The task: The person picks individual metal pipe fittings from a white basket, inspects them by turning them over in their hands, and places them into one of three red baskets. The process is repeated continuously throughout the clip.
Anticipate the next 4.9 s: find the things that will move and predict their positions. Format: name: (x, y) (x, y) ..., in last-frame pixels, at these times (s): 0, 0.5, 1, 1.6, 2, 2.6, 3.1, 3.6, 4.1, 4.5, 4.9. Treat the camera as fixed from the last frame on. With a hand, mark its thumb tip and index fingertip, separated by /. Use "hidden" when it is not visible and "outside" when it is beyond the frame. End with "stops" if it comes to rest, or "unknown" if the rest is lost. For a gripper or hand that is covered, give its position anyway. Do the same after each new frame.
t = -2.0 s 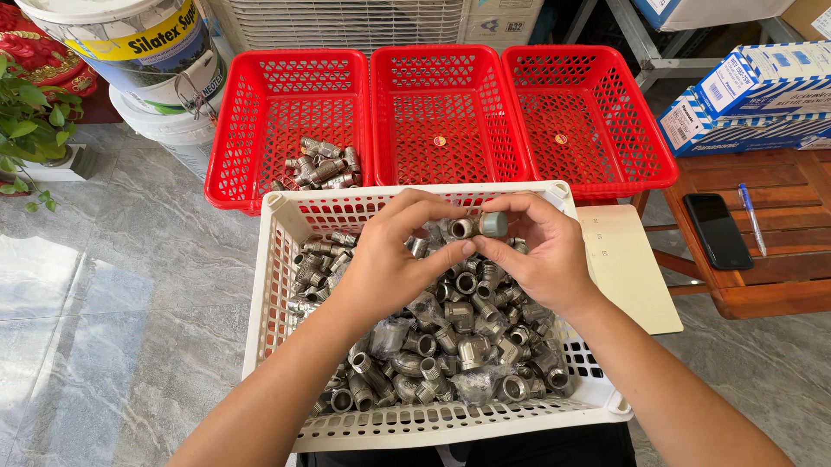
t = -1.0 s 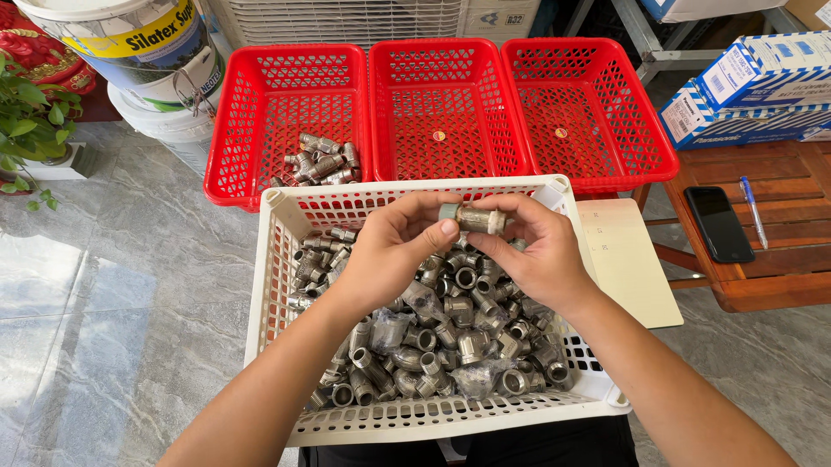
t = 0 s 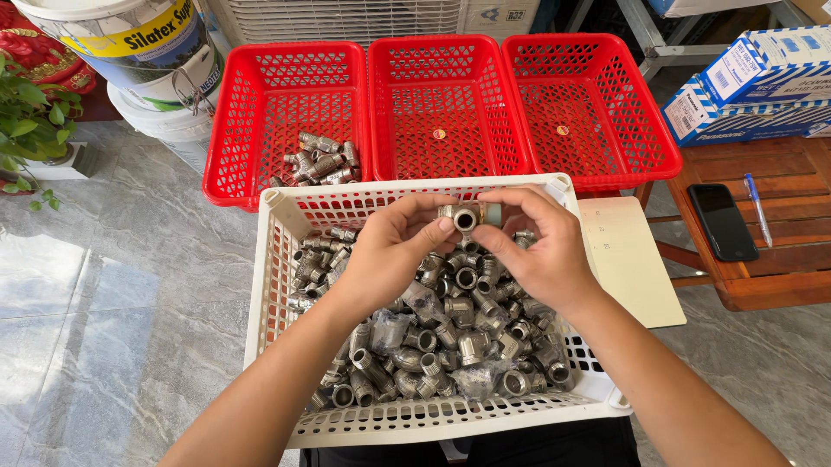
metal tee fitting with grey cap: (469, 217) (469, 212) (434, 196) (316, 153) hidden hidden hidden hidden hidden hidden hidden
small silver tee fitting: hidden hidden hidden hidden hidden (454, 241) (455, 223) (464, 212) (464, 219) (468, 222) (470, 226)
left hand: (452, 220)/(458, 205) (452, 221)/(451, 197) (423, 213)/(415, 179) (330, 225)/(334, 221) (370, 239)/(381, 231) (438, 253)/(437, 233) (453, 231)/(455, 209) (452, 222)/(452, 203) (452, 226)/(449, 207) (457, 230)/(454, 209) (462, 235)/(463, 212)
right hand: (468, 232)/(480, 194) (477, 229)/(481, 198) (433, 212)/(447, 179) (313, 155)/(316, 146) (424, 179)/(418, 168) (473, 247)/(474, 238) (473, 229)/(467, 205) (478, 221)/(478, 201) (471, 233)/(478, 203) (468, 242)/(474, 208) (466, 241)/(474, 212)

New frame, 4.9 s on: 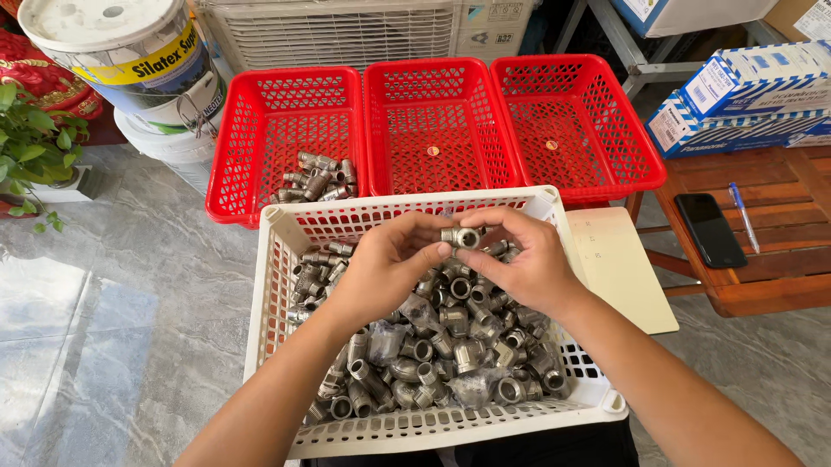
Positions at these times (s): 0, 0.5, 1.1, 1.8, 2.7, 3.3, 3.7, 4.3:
small silver tee fitting: (461, 237) (466, 242) (460, 228) (461, 235) (458, 230) (355, 179) (328, 174) hidden
left hand: (453, 246)/(454, 224) (457, 257)/(450, 223) (445, 242)/(445, 221) (457, 249)/(447, 220) (447, 240)/(447, 226) (418, 252)/(416, 246) (370, 237)/(386, 225) (394, 248)/(402, 246)
right hand: (457, 252)/(464, 224) (459, 254)/(463, 231) (465, 243)/(473, 219) (464, 246)/(476, 219) (457, 252)/(466, 221) (365, 192)/(365, 161) (331, 175)/(327, 168) (436, 292)/(425, 263)

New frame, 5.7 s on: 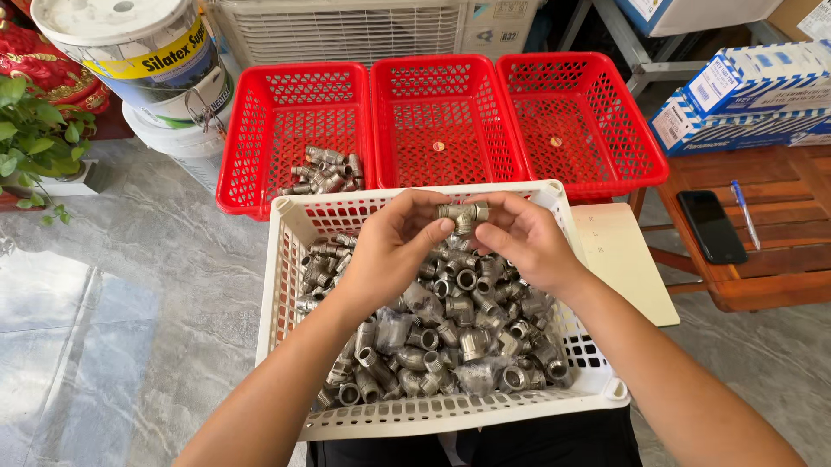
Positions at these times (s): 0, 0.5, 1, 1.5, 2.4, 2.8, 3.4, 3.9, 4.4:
metal tee fitting with hex end: (464, 215) (468, 219) (465, 229) (465, 224) (472, 221) (472, 226) (470, 221) (442, 210) (325, 162)
left hand: (451, 223)/(452, 203) (457, 229)/(458, 208) (449, 236)/(456, 215) (463, 239)/(461, 214) (460, 236)/(460, 214) (452, 231)/(462, 213) (463, 240)/(462, 215) (432, 246)/(426, 222) (385, 234)/(394, 229)
right hand: (475, 234)/(468, 201) (464, 240)/(469, 203) (468, 242)/(469, 217) (464, 239)/(468, 211) (471, 232)/(476, 206) (466, 237)/(468, 216) (470, 237)/(477, 206) (441, 219)/(443, 193) (328, 170)/(324, 158)

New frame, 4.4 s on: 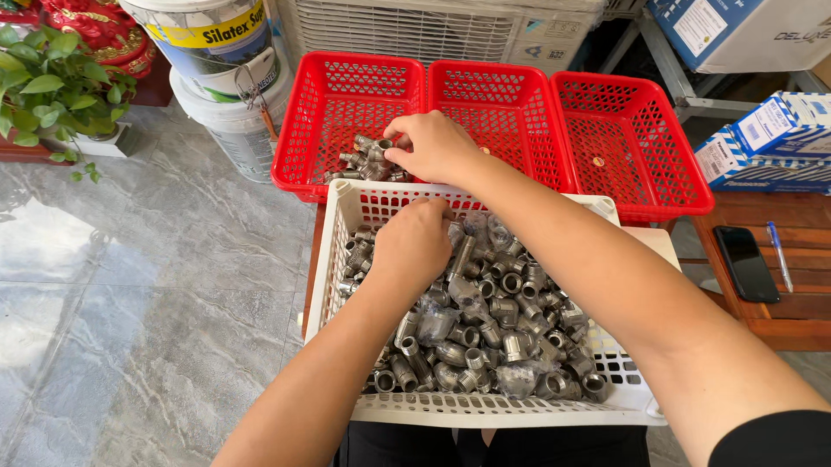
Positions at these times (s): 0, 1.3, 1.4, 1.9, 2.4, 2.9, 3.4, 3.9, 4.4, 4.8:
long threaded metal tee fitting: (462, 257) (527, 228) (530, 230) (535, 235) (537, 235) (534, 230) (543, 233) (542, 243) stops
left hand: (440, 225)/(448, 221) (526, 234)/(524, 226) (527, 235)/(525, 221) (534, 247)/(531, 222) (531, 249)/(532, 224) (523, 237)/(522, 218) (533, 245)/(534, 225) (539, 252)/(532, 229) (538, 256)/(529, 223) (533, 242)/(536, 227)
right hand: (391, 155)/(388, 144) (544, 252)/(544, 225) (544, 249)/(543, 220) (543, 250)/(548, 223) (554, 244)/(553, 224) (547, 244)/(553, 224) (544, 246)/(559, 223) (541, 254)/(554, 232) stops

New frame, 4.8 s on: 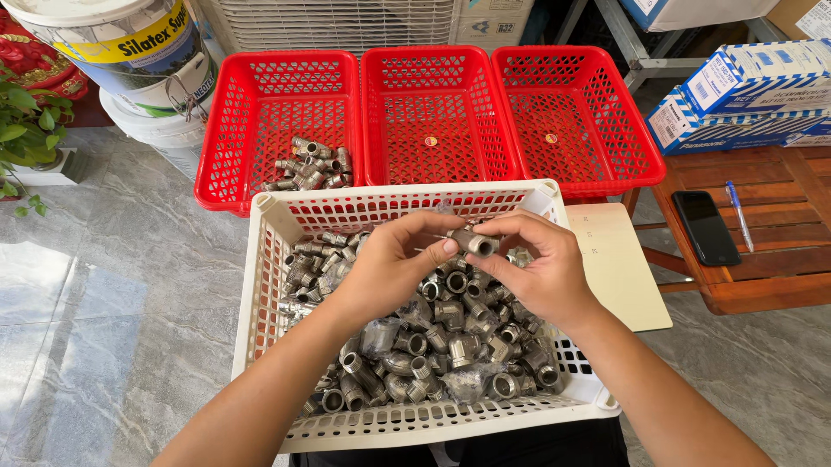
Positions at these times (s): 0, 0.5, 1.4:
left hand: (459, 241)/(464, 223) (462, 240)/(460, 226) (464, 258)/(471, 226)

